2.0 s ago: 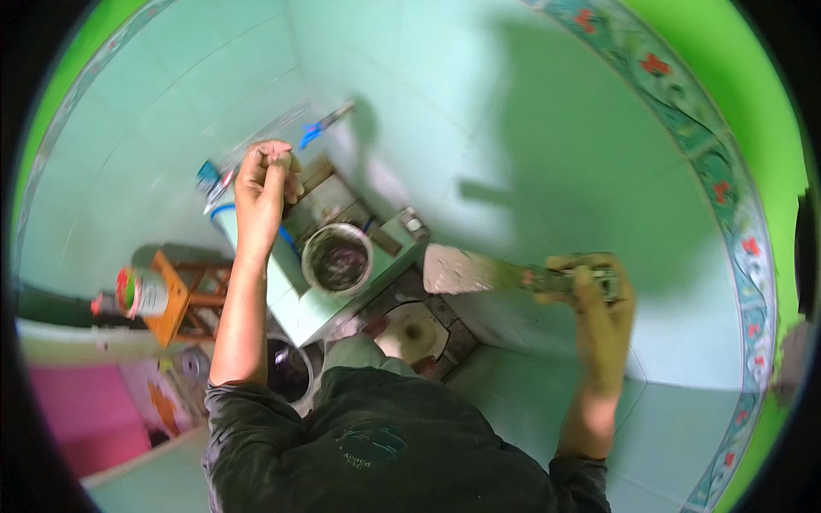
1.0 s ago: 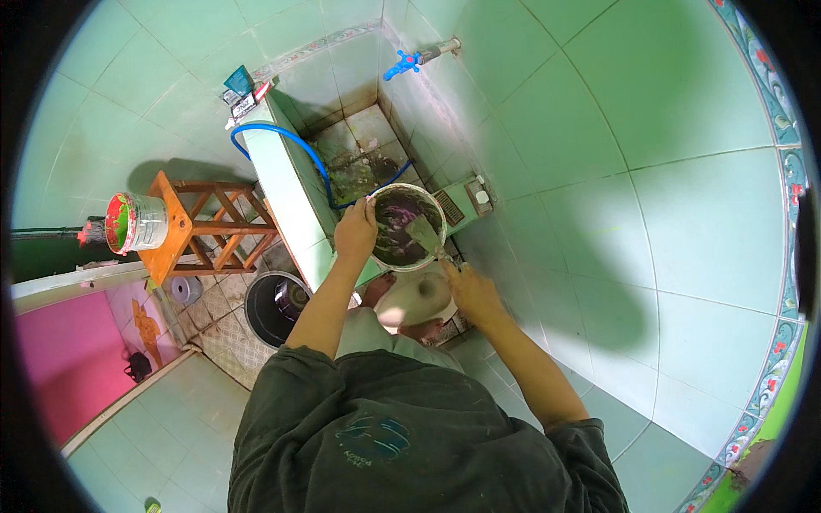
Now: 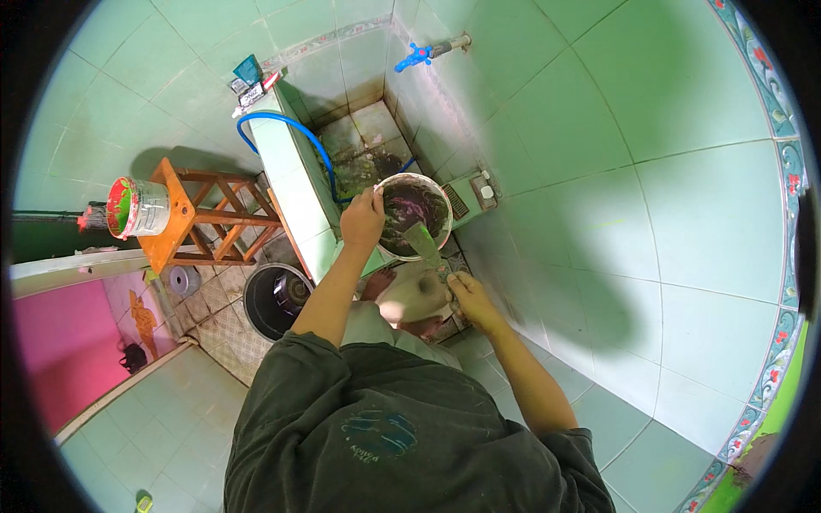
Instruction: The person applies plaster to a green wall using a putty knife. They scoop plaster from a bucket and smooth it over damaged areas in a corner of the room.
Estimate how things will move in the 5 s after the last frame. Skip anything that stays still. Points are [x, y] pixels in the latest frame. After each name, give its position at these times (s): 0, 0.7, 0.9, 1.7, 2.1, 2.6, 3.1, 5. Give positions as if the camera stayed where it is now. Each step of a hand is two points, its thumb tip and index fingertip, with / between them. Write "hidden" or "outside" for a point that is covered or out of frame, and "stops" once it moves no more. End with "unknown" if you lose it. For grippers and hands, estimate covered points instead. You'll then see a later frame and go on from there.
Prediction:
metal putty knife with patterned handle: [435, 262] [494, 320] [560, 300] hidden [712, 446] [748, 430] hidden hidden
left hand: [379, 190]/[373, 190] [372, 196]/[369, 192] [377, 193]/[365, 185] [557, 130]/[560, 116] unknown
right hand: [448, 277]/[445, 289] [502, 325]/[502, 314] [558, 331]/[560, 309] unknown

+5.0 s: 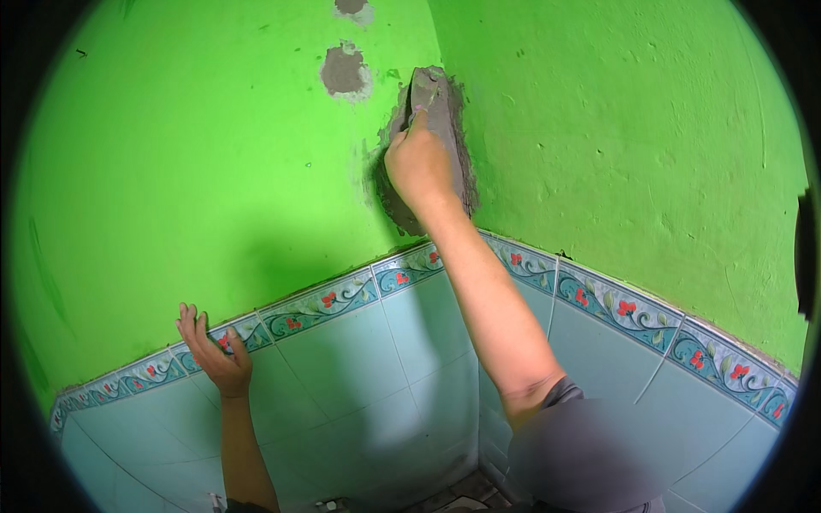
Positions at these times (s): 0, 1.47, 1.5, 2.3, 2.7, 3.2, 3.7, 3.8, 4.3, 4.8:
metal putty knife with patterned handle: [423, 109] [442, 118] [442, 117] [428, 119] [397, 183] outside outside outside [358, 489] [481, 313]
left hand: [227, 329]/[202, 312] [229, 330]/[203, 314] [228, 329]/[203, 313] [227, 329]/[204, 313] [226, 347]/[203, 330] outside outside outside outside [270, 409]/[249, 395]
right hand: [404, 136]/[426, 114] [435, 149]/[448, 122] [437, 148]/[448, 122] [430, 153]/[437, 123] [416, 241]/[410, 201] outside outside outside [371, 493]/[362, 485] [481, 351]/[487, 326]

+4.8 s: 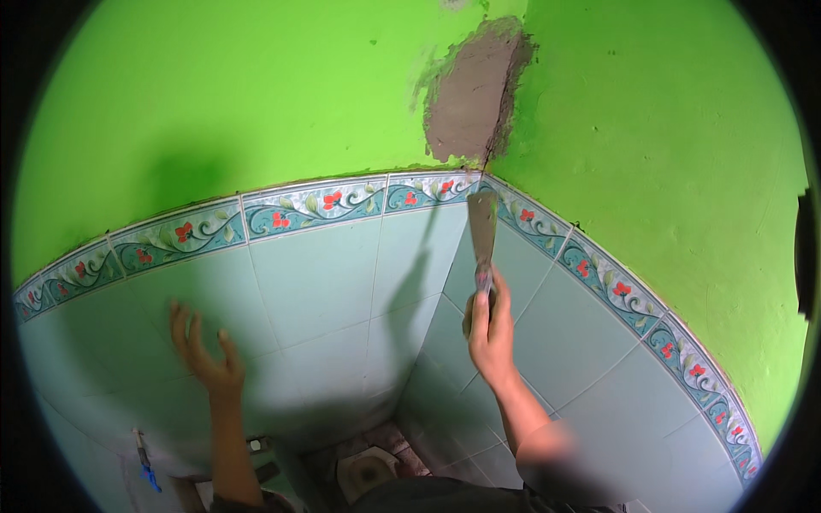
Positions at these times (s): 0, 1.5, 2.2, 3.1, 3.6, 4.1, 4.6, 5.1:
metal putty knife with patterned handle: [484, 259] [508, 163] [515, 152] [534, 106] [536, 84] [533, 106] [521, 138] [527, 139]
left hand: [218, 330]/[196, 310] [232, 285]/[206, 262] stops
right hand: [477, 298]/[483, 274] [502, 186]/[511, 178] [509, 173]/[518, 165] [527, 118]/[532, 113] [534, 98]/[538, 95] [525, 121]/[535, 113] [516, 157]/[527, 146] [519, 161]/[530, 151]

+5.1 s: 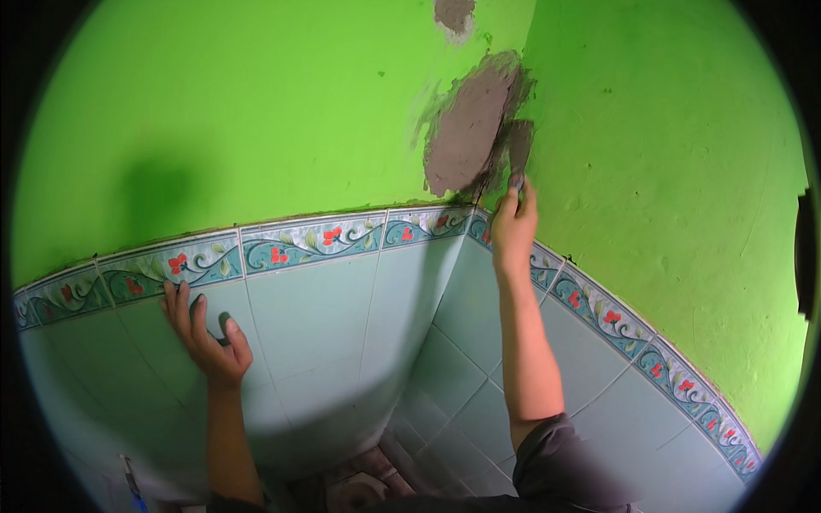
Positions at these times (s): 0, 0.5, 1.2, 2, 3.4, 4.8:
metal putty knife with patterned handle: [517, 172] [490, 243] [482, 251] [496, 239] [473, 201] [461, 213]
right hand: [509, 193]/[519, 182] [487, 264]/[496, 248] [490, 271]/[491, 252] [491, 275]/[503, 249] [448, 244]/[478, 212] [435, 241]/[463, 218]

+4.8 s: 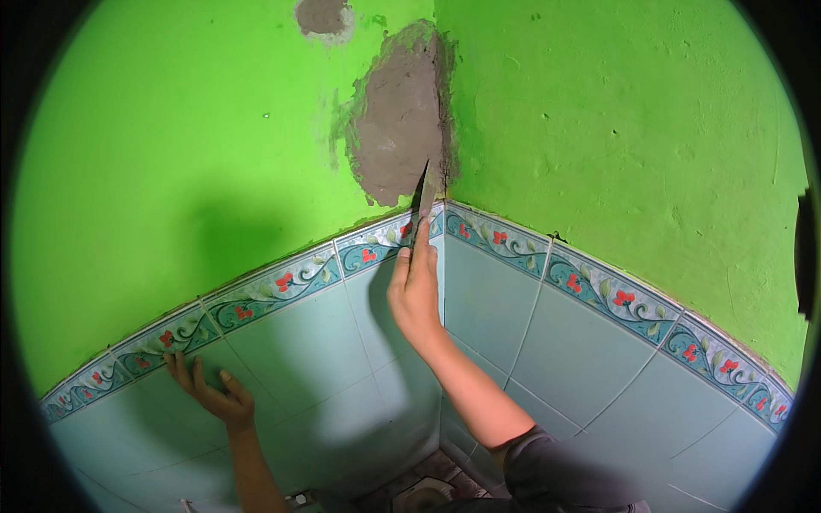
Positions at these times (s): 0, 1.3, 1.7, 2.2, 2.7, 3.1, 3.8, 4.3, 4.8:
metal putty knife with patterned handle: [423, 215] [360, 235] [362, 224] [369, 188] [377, 199] [368, 210] [323, 145] [367, 176] [339, 131]
right hand: [401, 254]/[427, 220] [349, 280]/[377, 240] [342, 271]/[371, 232] [339, 222]/[376, 194] [350, 243]/[387, 203] [334, 222]/[373, 207] [268, 140]/[333, 137] [321, 178]/[379, 168] [296, 138]/[355, 125]

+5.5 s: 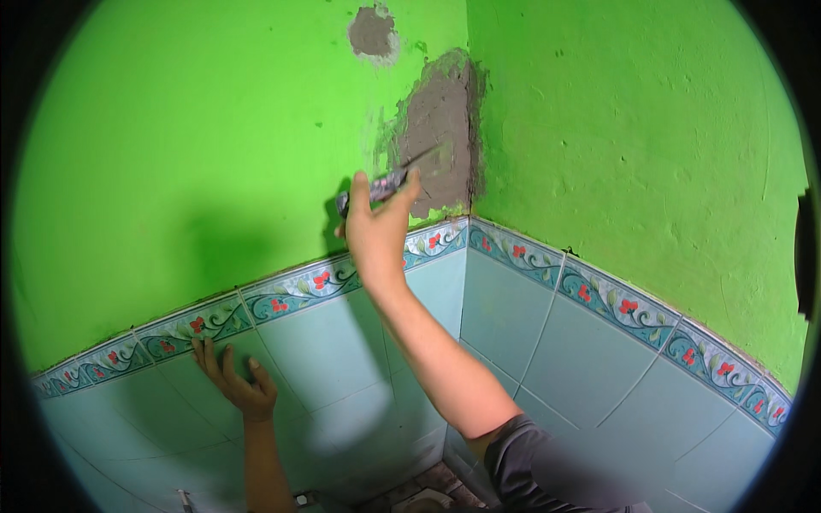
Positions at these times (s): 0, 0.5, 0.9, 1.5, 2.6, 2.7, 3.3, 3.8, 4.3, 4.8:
metal putty knife with patterned handle: [398, 180] [379, 151] [409, 152] [390, 131] [383, 148] [393, 167] [368, 156] [405, 229] [504, 212] [503, 191]
right hand: [355, 173]/[408, 166] [338, 140]/[384, 144] [370, 146]/[417, 143] [354, 135]/[402, 130] [345, 161]/[396, 146] [352, 176]/[405, 159] [320, 149]/[375, 146] [376, 237]/[427, 211] [513, 227]/[513, 224] [523, 197]/[521, 179]

